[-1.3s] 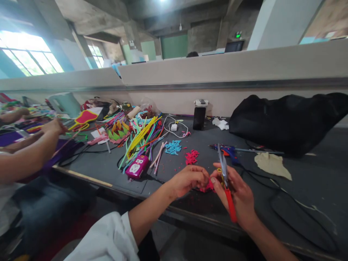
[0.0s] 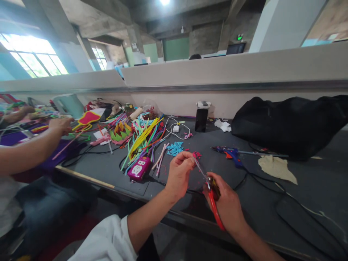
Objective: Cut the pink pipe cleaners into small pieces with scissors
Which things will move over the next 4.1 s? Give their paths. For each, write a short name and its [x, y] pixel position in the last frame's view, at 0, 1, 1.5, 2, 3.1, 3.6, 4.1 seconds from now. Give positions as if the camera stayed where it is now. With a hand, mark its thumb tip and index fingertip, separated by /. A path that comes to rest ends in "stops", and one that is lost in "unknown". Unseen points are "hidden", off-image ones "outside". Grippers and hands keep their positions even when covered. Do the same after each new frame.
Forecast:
red-handled scissors: [209, 188] [210, 188] [215, 187] [212, 188] [227, 184] [231, 181] [212, 192]
small pink pipe cleaner pieces: [194, 156] [195, 156] [195, 155] [195, 156] [213, 188] [216, 187] [193, 156]
left hand: [196, 159]/[194, 160] [197, 160]/[194, 160] [195, 158]/[193, 160] [197, 161]/[195, 161] [212, 186]/[210, 188] [212, 181]/[211, 183] [195, 161]/[193, 160]
right hand: [207, 186]/[206, 175] [211, 188]/[206, 179] [213, 185]/[209, 174] [212, 187]/[208, 177] [216, 179]/[216, 169] [219, 176]/[218, 169] [204, 188]/[204, 180]

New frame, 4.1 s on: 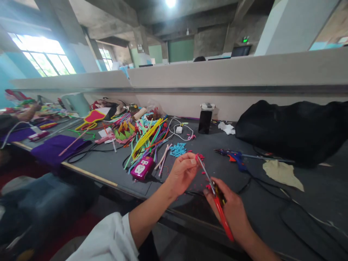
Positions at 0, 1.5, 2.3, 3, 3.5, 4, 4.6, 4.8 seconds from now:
red-handled scissors: [215, 194] [236, 192] [249, 202] [250, 201] [237, 194] [225, 182] [217, 183] [217, 183]
small pink pipe cleaner pieces: hidden hidden hidden [212, 187] [215, 178] [202, 156] [199, 153] [198, 153]
left hand: [199, 162]/[197, 161] [196, 161]/[196, 162] [202, 169]/[201, 169] [210, 188]/[212, 189] [217, 181]/[216, 179] [204, 160]/[203, 159] [200, 157]/[199, 156] [201, 157]/[200, 156]
right hand: [207, 190]/[207, 182] [224, 188]/[225, 182] [238, 198]/[237, 190] [238, 196]/[237, 188] [225, 189]/[225, 182] [222, 181]/[222, 169] [219, 185]/[214, 174] [220, 185]/[215, 175]

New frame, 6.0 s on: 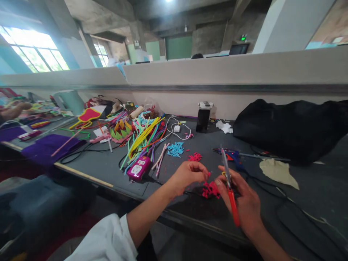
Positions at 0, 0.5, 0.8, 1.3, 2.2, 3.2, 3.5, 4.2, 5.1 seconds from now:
red-handled scissors: [229, 186] [226, 186] [233, 180] [224, 184] [212, 187] [233, 186] [233, 183] [213, 189] [211, 189]
small pink pipe cleaner pieces: [209, 174] [213, 188] [218, 189] [199, 157] [197, 155] [216, 185] [216, 185] [196, 156] [195, 156]
left hand: [210, 179]/[209, 177] [212, 187]/[212, 187] [215, 186]/[213, 186] [200, 162]/[199, 163] [198, 159]/[196, 160] [214, 187]/[216, 187] [215, 183]/[215, 185] [196, 159]/[195, 161] [197, 160]/[195, 161]
right hand: [220, 181]/[221, 170] [217, 182]/[218, 170] [221, 178]/[220, 170] [216, 181]/[218, 171] [213, 187]/[210, 176] [221, 180]/[221, 169] [221, 179]/[221, 170] [209, 185]/[210, 175] [211, 188]/[208, 179]

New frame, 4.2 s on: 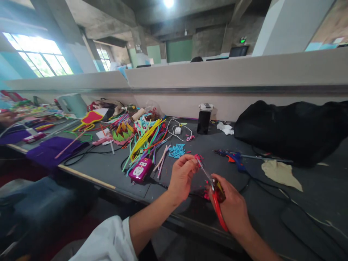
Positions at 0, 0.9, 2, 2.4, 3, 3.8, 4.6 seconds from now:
red-handled scissors: [214, 190] [212, 191] [229, 188] [229, 184] [215, 191] [213, 191] [231, 188]
small pink pipe cleaner pieces: [197, 157] [196, 157] [213, 188] [216, 190] [198, 158] [196, 158] [214, 188]
left hand: [197, 160]/[195, 162] [197, 161]/[196, 162] [213, 189]/[212, 189] [214, 190]/[216, 191] [198, 161]/[196, 163] [197, 161]/[196, 163] [214, 189]/[214, 188]
right hand: [210, 186]/[211, 176] [212, 190]/[209, 181] [219, 183]/[219, 172] [220, 182]/[219, 172] [211, 187]/[210, 177] [212, 191]/[208, 182] [220, 182]/[221, 172]

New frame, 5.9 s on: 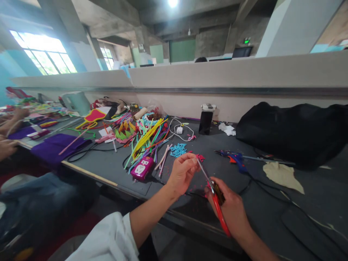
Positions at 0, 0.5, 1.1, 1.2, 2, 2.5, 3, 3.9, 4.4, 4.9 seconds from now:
red-handled scissors: [213, 192] [214, 192] [236, 186] [239, 188] [250, 198] [239, 193] [237, 187] [216, 195] stops
small pink pipe cleaner pieces: hidden hidden hidden hidden [208, 188] [216, 177] [216, 186] [200, 158] stops
left hand: [199, 160]/[197, 163] [200, 161]/[198, 163] [194, 164]/[197, 163] [193, 163]/[196, 162] [205, 187]/[206, 186] [214, 180]/[213, 181] [214, 188]/[214, 188] [199, 163]/[197, 164] stops
right hand: [208, 189]/[208, 181] [209, 190]/[208, 183] [226, 183]/[225, 178] [229, 185]/[229, 179] [239, 194]/[238, 186] [227, 191]/[226, 183] [223, 182]/[223, 173] [210, 191]/[209, 181] stops

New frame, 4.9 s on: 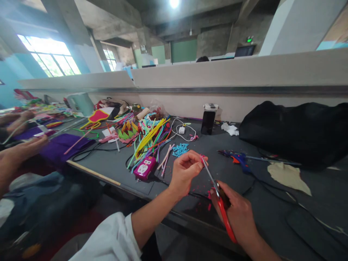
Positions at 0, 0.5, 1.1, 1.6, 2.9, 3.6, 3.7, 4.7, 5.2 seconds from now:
red-handled scissors: [219, 196] [219, 196] [219, 195] [236, 193] [219, 190] [218, 192] [218, 192] [241, 190] [240, 190]
small pink pipe cleaner pieces: [202, 157] [202, 158] [203, 162] [217, 189] [201, 156] [201, 157] [202, 157] [218, 179] [219, 187]
left hand: [205, 164]/[202, 165] [203, 164]/[201, 165] [203, 166]/[201, 167] [217, 193]/[215, 191] [202, 159]/[201, 162] [204, 162]/[202, 164] [204, 162]/[202, 164] [217, 183]/[216, 183] [219, 191]/[219, 190]
right hand: [214, 193]/[212, 183] [214, 192]/[211, 185] [220, 195]/[215, 181] [223, 188]/[224, 176] [214, 188]/[215, 178] [216, 190]/[214, 181] [216, 190]/[214, 181] [225, 187]/[228, 173] [224, 186]/[228, 174]

